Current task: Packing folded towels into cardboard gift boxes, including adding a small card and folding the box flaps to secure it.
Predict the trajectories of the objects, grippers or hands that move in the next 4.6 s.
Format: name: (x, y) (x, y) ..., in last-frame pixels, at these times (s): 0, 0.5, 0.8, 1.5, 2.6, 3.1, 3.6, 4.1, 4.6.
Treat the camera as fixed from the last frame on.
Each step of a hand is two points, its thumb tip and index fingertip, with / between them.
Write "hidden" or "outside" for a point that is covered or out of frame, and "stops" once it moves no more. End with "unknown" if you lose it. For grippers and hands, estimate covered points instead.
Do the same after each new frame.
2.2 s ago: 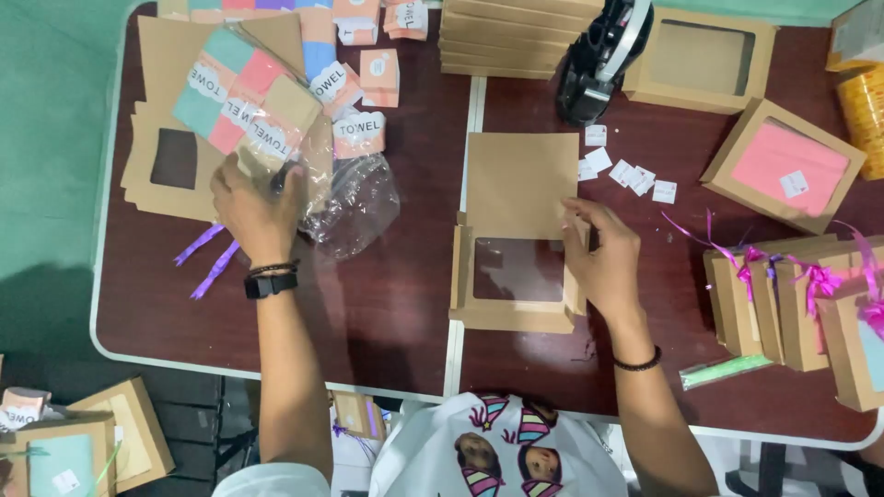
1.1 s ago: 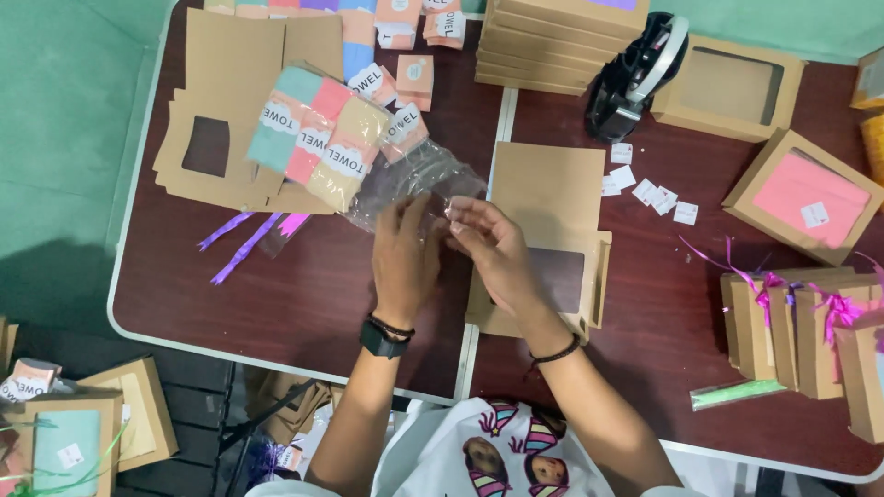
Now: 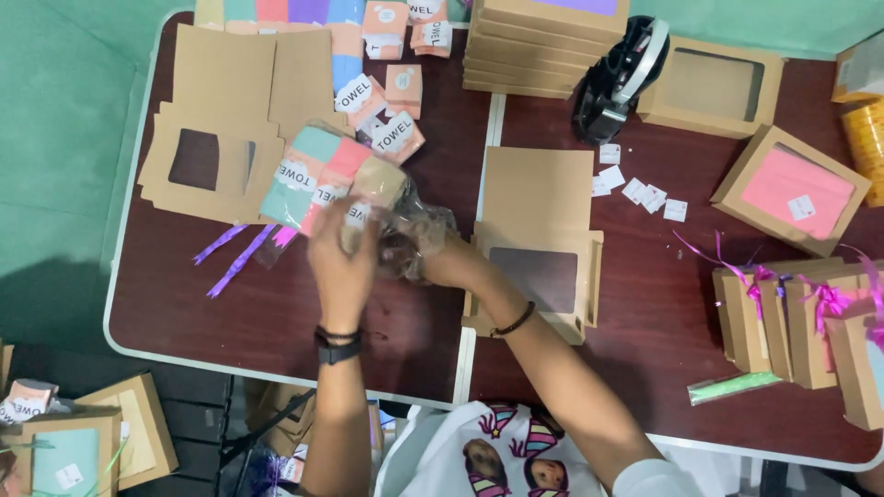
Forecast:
clear plastic pack of towels: (345, 196) (344, 192) (351, 197) (348, 187) (251, 113) (270, 123) stops
beige towel: (370, 204) (369, 201) (374, 203) (388, 207) (520, 211) (445, 248) (447, 245) (491, 240) (489, 240)
peach TOWEL paper band: (363, 215) (365, 205) (371, 204) (384, 211) (525, 213) (454, 250) (441, 232) (303, 168) (317, 186)
left hand: (371, 214)/(362, 195) (333, 223)/(295, 218) (338, 225)/(309, 231) (330, 218)/(329, 196) (242, 135)/(258, 149) (470, 227)/(461, 209) (446, 210)/(438, 203) (336, 142)/(264, 144) (499, 243)/(473, 205)
right hand: (391, 256)/(385, 239) (385, 252)/(388, 204) (393, 280)/(385, 203) (394, 286)/(384, 216) (524, 243)/(550, 196) (456, 278)/(464, 226) (468, 272)/(479, 232) (513, 266)/(515, 234) (493, 288)/(508, 239)

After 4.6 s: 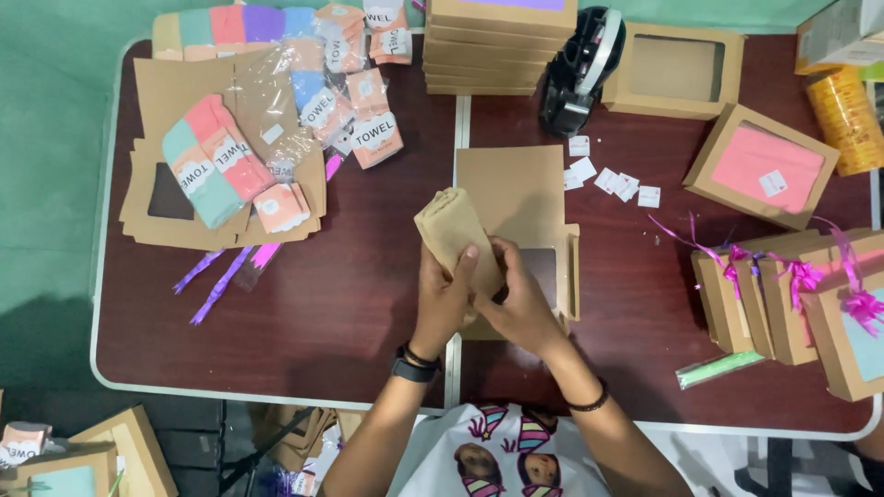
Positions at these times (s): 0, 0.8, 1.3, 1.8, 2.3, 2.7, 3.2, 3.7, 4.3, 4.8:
beige towel: (459, 244) (468, 237) (459, 238) (459, 241) (459, 245) (462, 243) (492, 242) (496, 248) (488, 245) (479, 241)
left hand: (468, 247)/(441, 210) (458, 243)/(453, 230) (462, 236)/(456, 225) (457, 235)/(458, 223) (448, 231)/(441, 219) (430, 228)/(441, 221) (446, 233)/(439, 216) (454, 223)/(445, 200) (429, 229)/(441, 239) (421, 227)/(429, 243)
right hand: (467, 293)/(479, 242) (497, 262)/(514, 210) (495, 250)/(499, 210) (500, 255)/(493, 222) (512, 256)/(539, 208) (498, 262)/(497, 243) (523, 232)/(522, 218) (528, 237)/(532, 233) (538, 241)/(557, 227) (528, 243)/(540, 228)

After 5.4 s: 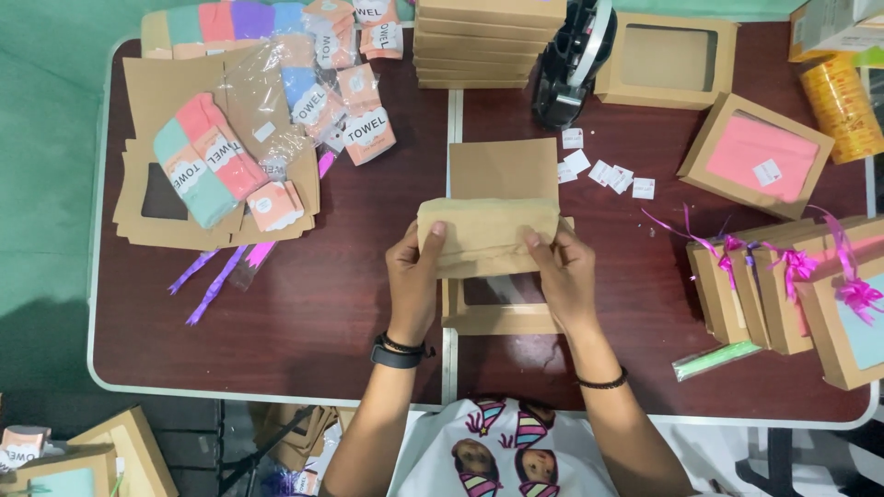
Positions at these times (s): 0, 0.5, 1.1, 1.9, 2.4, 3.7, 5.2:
beige towel: (488, 237) (488, 240) (486, 246) (497, 247) (509, 265) (507, 264) (409, 207)
small white card: (576, 162) (576, 162) (576, 162) (576, 162) (576, 162) (576, 162) (503, 257)
left hand: (442, 221)/(457, 228) (442, 231)/(453, 233) (449, 233)/(453, 255) (483, 238)/(431, 202) (442, 267)/(431, 254) (508, 306)/(508, 237) (390, 220)/(407, 207)
right hand: (529, 230)/(524, 229) (527, 226)/(522, 252) (526, 233)/(528, 265) (537, 226)/(542, 208) (541, 266)/(553, 232) (576, 179)/(586, 152) (518, 264)/(514, 241)

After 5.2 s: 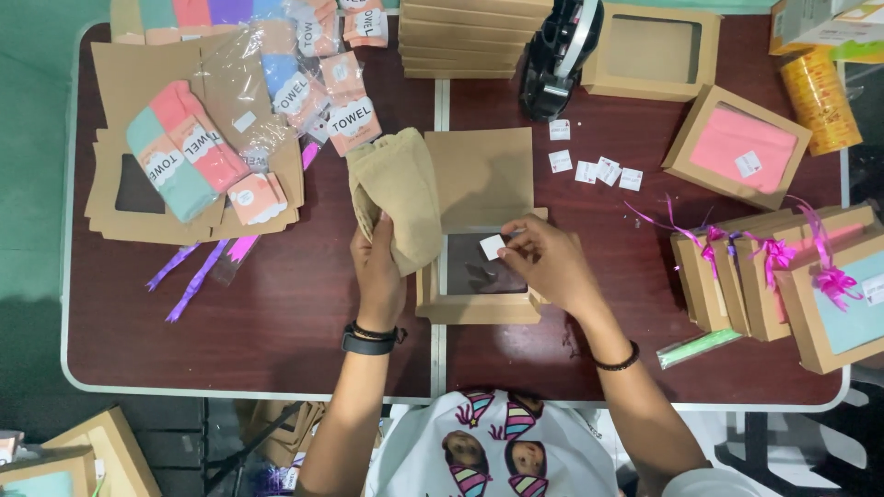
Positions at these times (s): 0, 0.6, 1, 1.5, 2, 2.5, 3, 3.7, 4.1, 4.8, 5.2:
beige towel: (398, 197) (395, 197) (397, 199) (397, 199) (401, 200) (485, 231) (473, 244) (481, 225) (477, 251) (477, 260) (480, 258)
small white card: (493, 247) (492, 258) (485, 256) (485, 265) (484, 258) hidden hidden (484, 260) hidden hidden hidden
left hand: (379, 211)/(395, 198) (378, 210)/(395, 199) (378, 210)/(393, 197) (381, 211)/(396, 198) (383, 210)/(399, 198) (472, 261)/(471, 228) (459, 278)/(440, 238) (421, 255)/(417, 232) (423, 253)/(417, 232) (419, 256)/(417, 234) (423, 246)/(423, 232)
right hand: (508, 254)/(504, 232) (504, 247)/(499, 254) (497, 259)/(492, 256) (491, 262)/(480, 243) (491, 254)/(479, 238) (559, 211)/(550, 196) (475, 289)/(468, 224) (490, 245)/(482, 221) (465, 298)/(471, 246) (464, 275)/(450, 248) (479, 274)/(476, 248)

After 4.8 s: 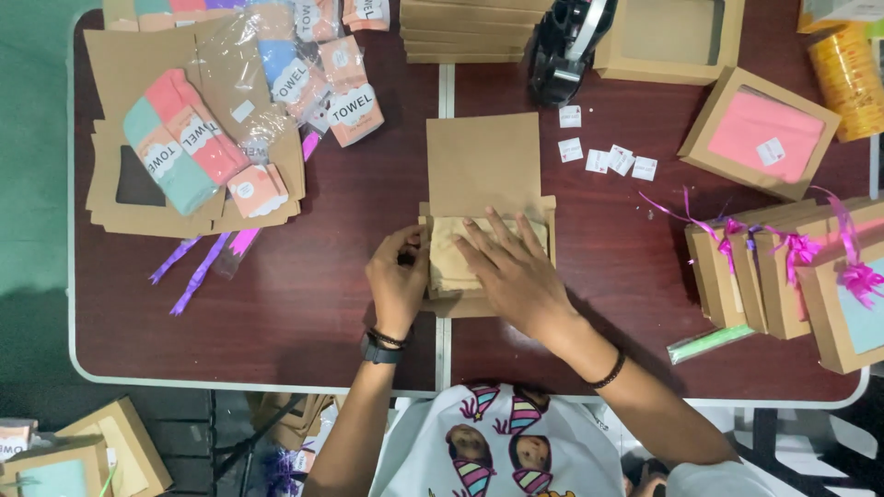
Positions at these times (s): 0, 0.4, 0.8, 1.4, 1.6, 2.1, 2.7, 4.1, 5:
cardboard gift box with window: (486, 220) (486, 215) (486, 214) (482, 213) (450, 219) (480, 220) (487, 216) stops
beige towel: (483, 254) (487, 251) (489, 249) (483, 249) (455, 256) (479, 253) (487, 252) stops
left hand: (425, 249)/(423, 226) (428, 239)/(428, 225) (483, 261)/(470, 236) (461, 254)/(438, 223) (406, 245)/(395, 222) (420, 251)/(417, 226) (425, 240)/(428, 236) (444, 294)/(431, 285) (439, 295)/(434, 297)
right hand: (470, 269)/(456, 241) (486, 268)/(483, 241) (531, 236)/(540, 210) (512, 233)/(517, 216) (456, 256)/(455, 229) (467, 269)/(455, 238) (469, 279)/(437, 247) (454, 297)/(434, 255) (453, 298)/(437, 255)

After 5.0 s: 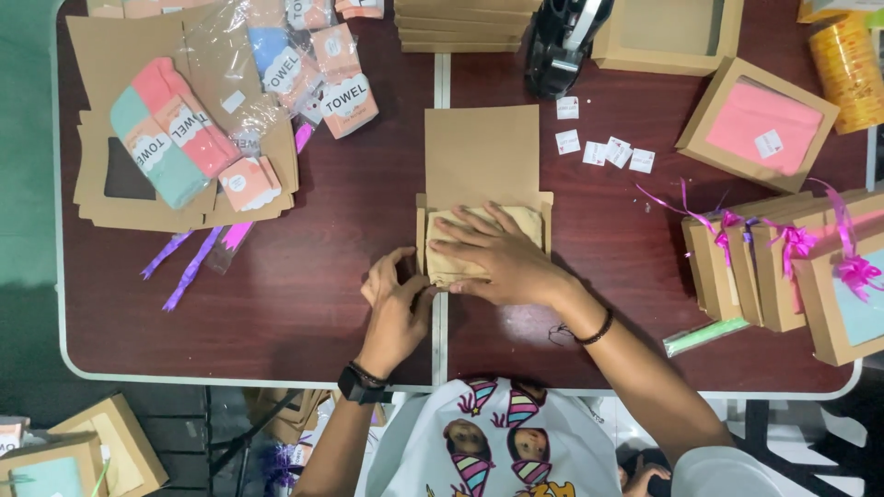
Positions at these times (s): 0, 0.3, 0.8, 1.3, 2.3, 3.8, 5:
cardboard gift box with window: (483, 208) (484, 209) (521, 220) (521, 233) (506, 267) (481, 262) (480, 273)
beige towel: (482, 246) (483, 245) (493, 244) (514, 229) (606, 261) stops
small white card: hidden hidden hidden (489, 249) (490, 243) (483, 227) (481, 237)
left hand: (434, 289)/(429, 290) (449, 315)/(443, 311) (454, 281)/(432, 263) (432, 268)/(420, 241) (450, 185)/(451, 171) (452, 171)/(463, 152) (465, 186)/(486, 178)
right hand: (448, 292)/(432, 248) (487, 290)/(482, 274) (457, 281)/(456, 279) (512, 235)/(514, 182) (493, 180)/(483, 159) (515, 172)/(506, 155) (509, 184)/(499, 173)

